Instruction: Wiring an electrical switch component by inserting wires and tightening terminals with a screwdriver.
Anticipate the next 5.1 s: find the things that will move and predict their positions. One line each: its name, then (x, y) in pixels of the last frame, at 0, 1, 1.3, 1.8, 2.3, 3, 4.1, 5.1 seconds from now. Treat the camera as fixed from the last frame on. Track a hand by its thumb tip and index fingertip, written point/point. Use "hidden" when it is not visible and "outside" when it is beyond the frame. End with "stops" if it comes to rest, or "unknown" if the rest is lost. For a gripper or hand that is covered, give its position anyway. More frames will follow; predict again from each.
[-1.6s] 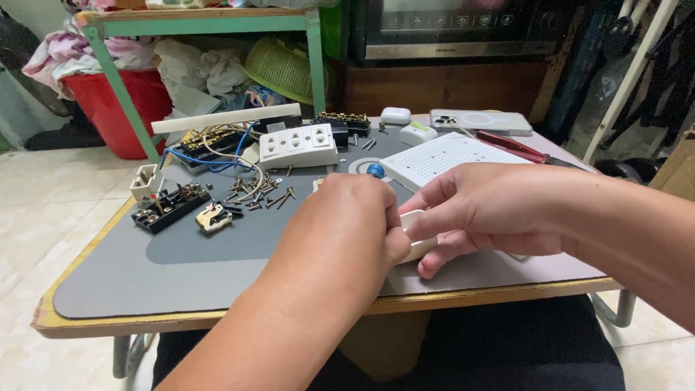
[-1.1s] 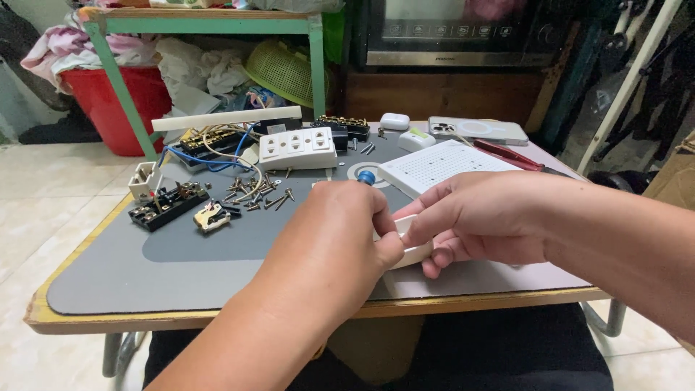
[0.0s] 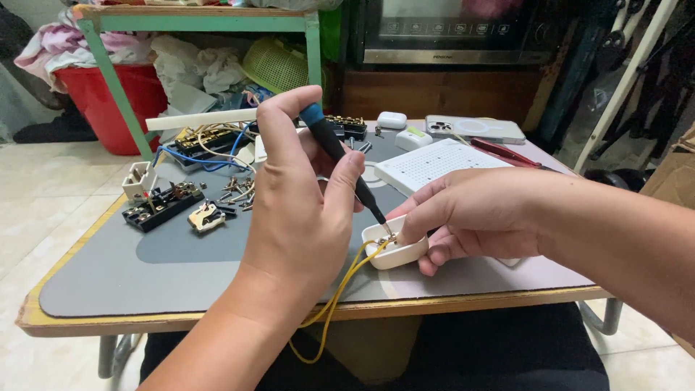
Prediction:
black screwdriver with blue cap: (347, 168) (349, 170) (367, 162) (371, 160) (370, 159) (365, 164) (378, 161) (379, 160)
left hand: (353, 156)/(321, 100) (356, 159)/(326, 100) (377, 151)/(363, 85) (381, 135)/(374, 77) (376, 129)/(371, 72) (372, 130)/(365, 83) (388, 120)/(383, 72) (390, 123)/(396, 74)

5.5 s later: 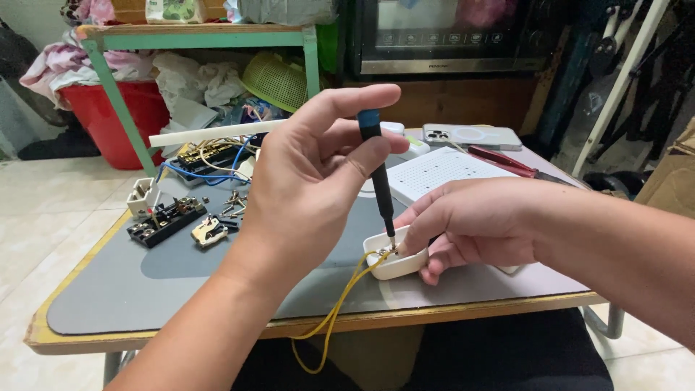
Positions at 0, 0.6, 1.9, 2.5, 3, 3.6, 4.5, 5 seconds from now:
white plastic switch housing: (395, 255) (395, 256) (396, 244) (394, 242) (390, 243) (396, 240) (387, 221) (387, 221)
black screwdriver with blue cap: (380, 178) (378, 179) hidden hidden (300, 158) (291, 156) (292, 239) (292, 239)
yellow wire: (335, 308) (334, 309) (338, 298) (339, 298) (335, 302) (339, 301) (412, 303) (412, 303)
yellow wire: (328, 339) (327, 340) (340, 382) hidden hidden hidden hidden hidden
left hand: (393, 141)/(395, 95) (391, 136)/(391, 99) (301, 107)/(340, 82) (293, 83)/(345, 56) (316, 138)/(332, 74) (303, 175)/(299, 150) (271, 225)/(302, 220) (254, 230)/(293, 226)
right hand: (404, 253)/(398, 232) (403, 252)/(396, 233) (400, 237)/(386, 232) (398, 231)/(380, 224) (388, 248)/(379, 225) (389, 251)/(384, 221) unknown

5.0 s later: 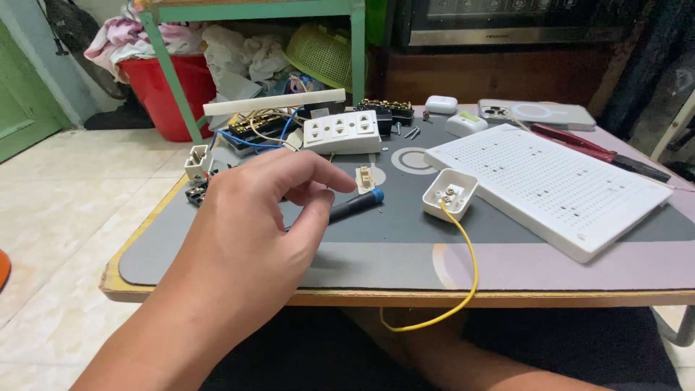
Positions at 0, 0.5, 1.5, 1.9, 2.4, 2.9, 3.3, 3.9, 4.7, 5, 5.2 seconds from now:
white plastic switch housing: (450, 195) (450, 195) (459, 207) (463, 214) stops
black screwdriver with blue cap: (342, 211) (342, 211) (425, 97) (444, 135) (451, 133) (479, 129) (466, 131) (459, 130) (455, 124) (369, 105) (405, 117)
yellow wire: (475, 285) (475, 285) (421, 277) (414, 278) (413, 277) (412, 275) (410, 274) (412, 274) (411, 274) (429, 278) (426, 281)
yellow wire: hidden (378, 381) (490, 133) (503, 146) (505, 148) (509, 149) (506, 147) (503, 147) (504, 148) (509, 134) (518, 126)
left hand: (318, 196)/(356, 195) (382, 204)/(411, 212) (427, 83)/(390, 42) (447, 127)/(425, 73) (448, 131)/(436, 64) (460, 117)/(469, 57) (474, 106)/(451, 60) (456, 109)/(443, 62) (456, 98)/(427, 57) (355, 89)/(372, 40) (428, 154)/(425, 155)

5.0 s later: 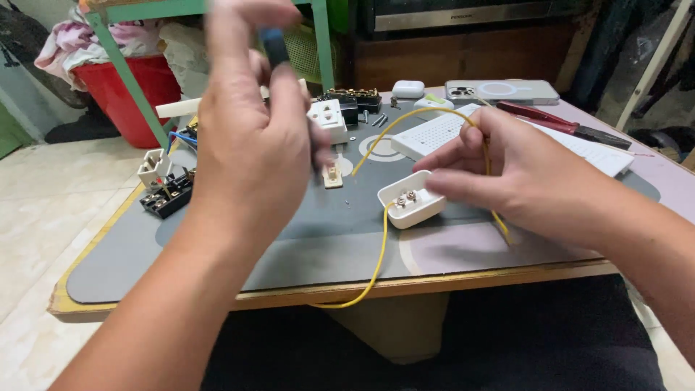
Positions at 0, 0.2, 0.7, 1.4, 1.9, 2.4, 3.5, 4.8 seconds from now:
black screwdriver with blue cap: (293, 92) (334, 102) (372, 68) (421, 207) (388, 172) (327, 54) (344, 99) (396, 125)
yellow wire: (453, 112) (461, 103) (453, 99) (469, 141) (526, 175) (534, 192) (458, 140) (582, 189)
left hand: (282, 76)/(290, 20) (367, 140)/(368, 142) (432, 125)/(406, 135) (458, 233)/(430, 332) (469, 206)/(411, 294) (392, 122)/(381, 126) (398, 140)/(393, 164) (419, 186)/(417, 192)
right hand: (432, 180)/(482, 158) (436, 152)/(458, 153) (457, 67)/(503, 142) (480, 93)/(471, 77) (494, 122)/(474, 104) (503, 148)/(481, 128) (463, 135)/(454, 173) (425, 180)/(413, 185)

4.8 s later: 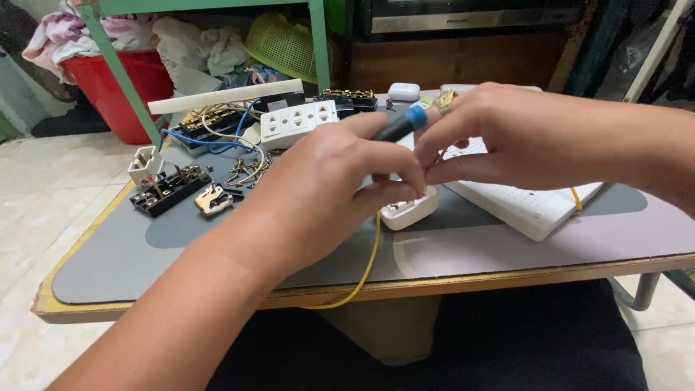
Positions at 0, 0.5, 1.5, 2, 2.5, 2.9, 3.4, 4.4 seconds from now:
black screwdriver with blue cap: (395, 130) (368, 119) (360, 154) (367, 159) (371, 159) (376, 164) (375, 167) (380, 164)
yellow wire: (366, 272) (366, 272) (364, 275) (359, 274) (355, 273) (351, 275) hidden hidden
yellow wire: (576, 198) (572, 192) (574, 195) (572, 185) (570, 179) (553, 177) (546, 182) (560, 187)
left hand: (417, 191)/(415, 197) (401, 187)/(400, 182) (389, 209)/(396, 210) (389, 209)/(404, 208) (381, 210)/(397, 211) (380, 208)/(405, 213) (368, 207)/(407, 211) (371, 206)/(409, 219)
right hand: (422, 185)/(410, 189) (426, 180)/(428, 181) (423, 191)/(431, 195) (426, 186)/(430, 192) (430, 186)/(434, 193) (427, 189)/(429, 194) (410, 186)/(400, 201) (425, 202)/(429, 208)

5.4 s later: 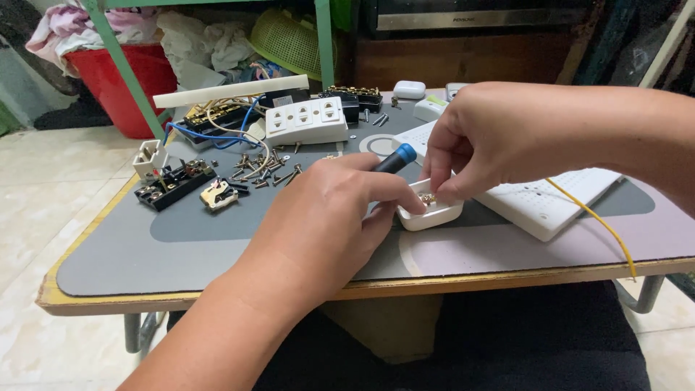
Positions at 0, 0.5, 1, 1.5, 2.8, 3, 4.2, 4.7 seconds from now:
white plastic switch housing: (430, 209) (433, 211) (435, 213) (434, 211) (436, 212) (437, 213) (446, 217) (446, 215)
black screwdriver with blue cap: (391, 165) (388, 161) (398, 167) (399, 172) (404, 168) (404, 170) (410, 175) (412, 174)
yellow wire: (560, 189) (557, 191) (569, 197) (564, 193) (598, 207) (600, 206) (631, 248) (581, 202)
left hand: (384, 205)/(415, 219) (385, 208)/(415, 211) (382, 211)/(424, 214) (382, 216)/(419, 211) (388, 208)/(421, 206) (385, 211)/(420, 205) (431, 224)/(428, 215) (434, 219)/(422, 222)
right hand: (447, 196)/(447, 200) (448, 194)/(442, 202) (458, 198)/(456, 203) (455, 198)/(455, 208) (438, 206)/(441, 207) (440, 205)/(441, 209) (440, 204)/(443, 213) (447, 205)/(439, 217)

